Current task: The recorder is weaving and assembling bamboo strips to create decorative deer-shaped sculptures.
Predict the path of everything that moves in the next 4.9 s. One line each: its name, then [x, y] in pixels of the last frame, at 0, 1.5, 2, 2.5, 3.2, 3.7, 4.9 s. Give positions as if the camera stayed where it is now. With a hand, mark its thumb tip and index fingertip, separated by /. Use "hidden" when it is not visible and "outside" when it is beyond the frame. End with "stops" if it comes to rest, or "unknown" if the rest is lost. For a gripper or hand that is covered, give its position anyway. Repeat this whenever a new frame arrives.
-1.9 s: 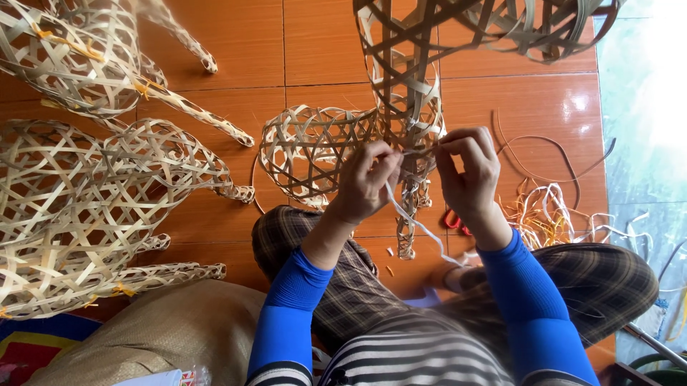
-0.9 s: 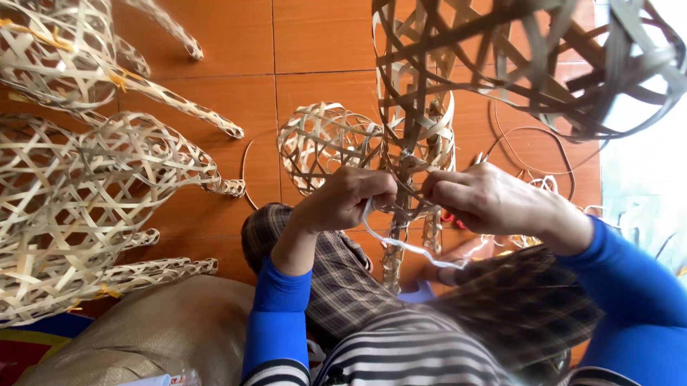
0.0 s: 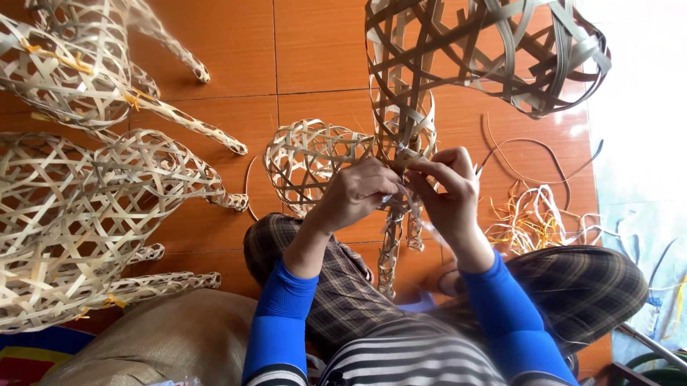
woven bamboo deer frame: [403, 113] [396, 119] [395, 119] [409, 119] [416, 120] [419, 117] [417, 93]
white tying ribbon: [419, 218] [430, 208] [436, 210] [403, 200] [470, 202] [409, 196] [415, 218]
left hand: [396, 191]/[394, 191] [397, 194]/[396, 196] [400, 195]/[397, 197] [398, 192]/[399, 185] [402, 179]/[400, 155] [403, 173]/[396, 166] [386, 149]/[385, 149]
right hand: [410, 175]/[414, 164] [404, 174]/[422, 118] [403, 174]/[424, 119] [410, 188]/[403, 171] [409, 181]/[410, 173] [411, 174]/[407, 168] [384, 199]/[385, 182]

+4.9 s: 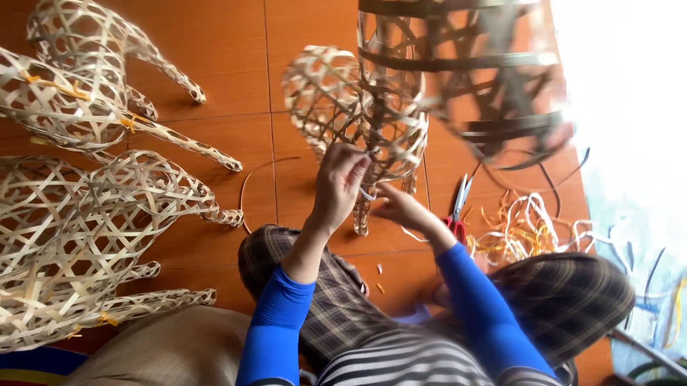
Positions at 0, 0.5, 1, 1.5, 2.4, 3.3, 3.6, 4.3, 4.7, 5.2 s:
woven bamboo deer frame: [395, 107] [395, 82] [392, 94] [399, 99] [403, 103] [406, 111] [406, 119] [430, 119] [456, 103] [487, 103]
red-handled scissors: [456, 217] [458, 211] [451, 211] [364, 227] [354, 192] [470, 231] stops
white tying ribbon: [403, 227] [387, 233] [380, 238] [370, 242] [391, 250] [402, 260] stops
left hand: [369, 162]/[369, 162] [355, 145]/[355, 137] [359, 149]/[361, 144] [364, 150]/[367, 149] [361, 151]/[372, 143] [369, 160]/[367, 140] [357, 149]/[366, 133] [387, 173]/[382, 150] [394, 198]/[386, 166] [384, 195]/[393, 163]
right hand: [375, 210]/[376, 193] [437, 231]/[454, 218] [428, 212]/[428, 210] [393, 220]/[385, 215] [378, 192]/[364, 190] [439, 185]/[444, 174] [441, 161]/[444, 144] [450, 152]/[454, 138] [472, 129]/[471, 119] [520, 115]/[530, 98]

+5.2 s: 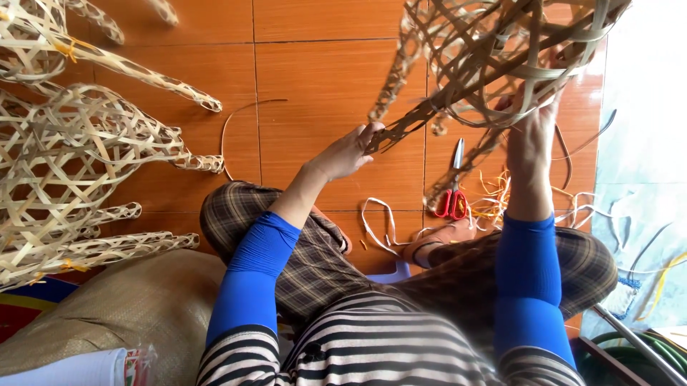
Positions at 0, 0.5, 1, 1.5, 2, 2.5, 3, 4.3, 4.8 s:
woven bamboo deer frame: [494, 64] [452, 75] [423, 88] [431, 91] [422, 80] [394, 45] [335, 26] [342, 48] [352, 76]
red-handled scissors: [454, 188] [454, 188] [454, 188] [454, 188] [454, 188] [454, 188] [449, 195] [376, 198] [411, 208]
left hand: [371, 157]/[385, 124] [392, 118]/[371, 66] [374, 125]/[365, 77] [381, 118]/[352, 64] [352, 121]/[355, 91] [345, 93]/[375, 103] [290, 70]/[318, 80] [284, 121]/[284, 97] [261, 145]/[262, 123]
right hand: [527, 81]/[541, 64] [456, 117]/[470, 94] [436, 128]/[446, 103] [417, 153]/[421, 130] [403, 152]/[411, 130] [364, 166]/[367, 135] [430, 195]/[441, 188] [359, 171]/[350, 165] [354, 160]/[347, 143]

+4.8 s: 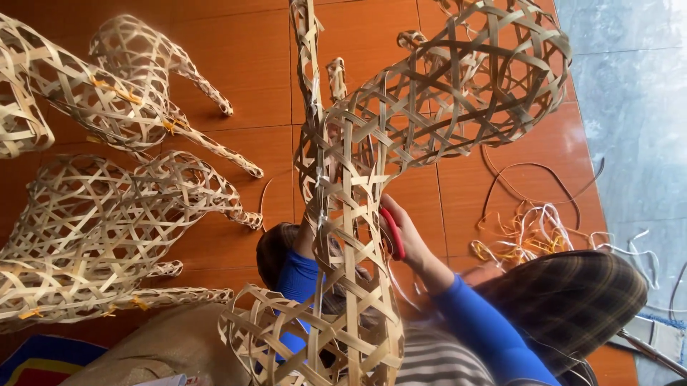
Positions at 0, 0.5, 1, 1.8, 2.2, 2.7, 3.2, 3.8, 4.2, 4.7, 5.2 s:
woven bamboo deer frame: [365, 145] [362, 148] [342, 142] [359, 130] [370, 135] [359, 126] [352, 126] [353, 137] [395, 145] [355, 157] [339, 167]
red-handled scissors: [389, 223] [394, 236] [395, 229] [416, 196] [411, 199] [410, 190] [397, 186] [409, 211] [408, 241] stops
left hand: [292, 204]/[292, 186] [313, 157]/[311, 145] [320, 151]/[319, 142] [350, 169]/[356, 168] [338, 164]/[354, 166] [345, 165]/[356, 168] [349, 164]/[360, 167] [345, 164]/[353, 163] [361, 160]/[366, 162] [355, 175]/[349, 163] [342, 185]/[344, 171]
right hand: [371, 212]/[364, 198] [383, 230]/[382, 229] [386, 232]/[394, 232] [399, 196]/[419, 199] [394, 198]/[404, 184] [397, 198]/[406, 180] [397, 191]/[391, 190] [401, 219]/[409, 217] [426, 212]/[439, 201] [467, 175]/[468, 169] [462, 193]/[457, 180]

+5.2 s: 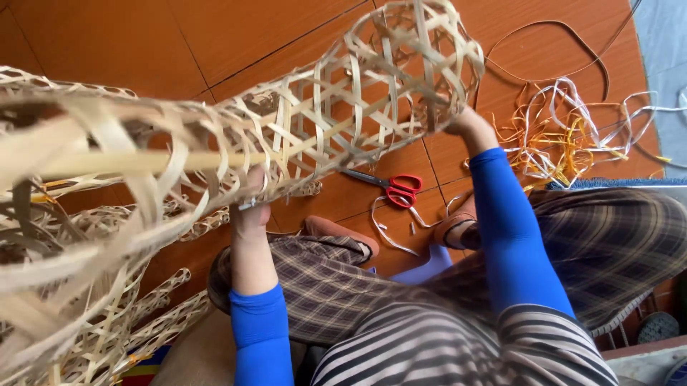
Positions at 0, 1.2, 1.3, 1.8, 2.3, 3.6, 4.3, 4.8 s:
woven bamboo deer frame: [268, 139] [294, 130] [291, 120] [277, 101] [284, 102] [294, 119] [284, 96] [292, 96]
left hand: [259, 180]/[263, 155] [262, 166]/[267, 155] [258, 157]/[267, 155] [240, 134]/[262, 133] [250, 136]/[272, 128] [259, 158]/[272, 152] [244, 144]/[260, 135] [288, 174]/[278, 152]
right hand: [434, 110]/[426, 96] [420, 90]/[420, 66] [425, 93]/[427, 69] [393, 112]/[405, 96] [398, 103]/[403, 98] [403, 90]/[403, 71] [410, 83]/[405, 72] [401, 116]/[418, 81]

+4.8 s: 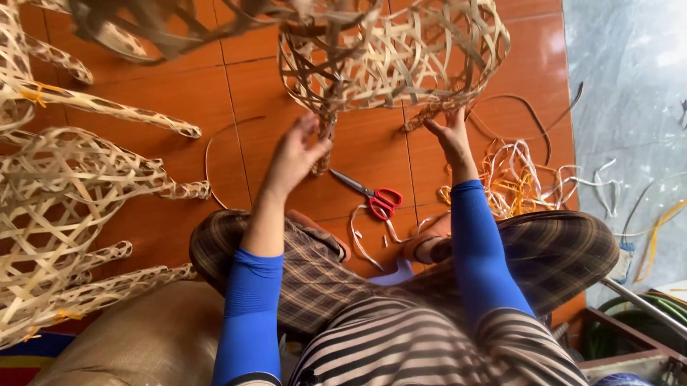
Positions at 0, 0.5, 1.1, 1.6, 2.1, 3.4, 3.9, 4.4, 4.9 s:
woven bamboo deer frame: [365, 59] [365, 74] [386, 90] [386, 90] [386, 90] [361, 67] stops
red-handled scissors: [370, 195] [370, 195] [377, 210] [359, 222] stops
white tying ribbon: [365, 231] [365, 231] [365, 231] [412, 240] [363, 204] [361, 148] [410, 189] [411, 201] [427, 212]
left hand: [329, 137]/[322, 116] [343, 141]/[332, 134] [288, 146]/[277, 148] [314, 171]/[304, 177] [354, 177]/[357, 170] [327, 140]/[327, 137] [350, 153]/[354, 142] [346, 145]/[351, 125] [334, 116]/[334, 97]
right hand: [425, 116]/[446, 90] [421, 144]/[437, 132] [381, 223]/[387, 224] [359, 225]/[359, 226] [403, 163]/[410, 164] [374, 160]/[383, 167] [361, 158]/[370, 170] [360, 133]/[361, 126] [357, 117]/[364, 103]

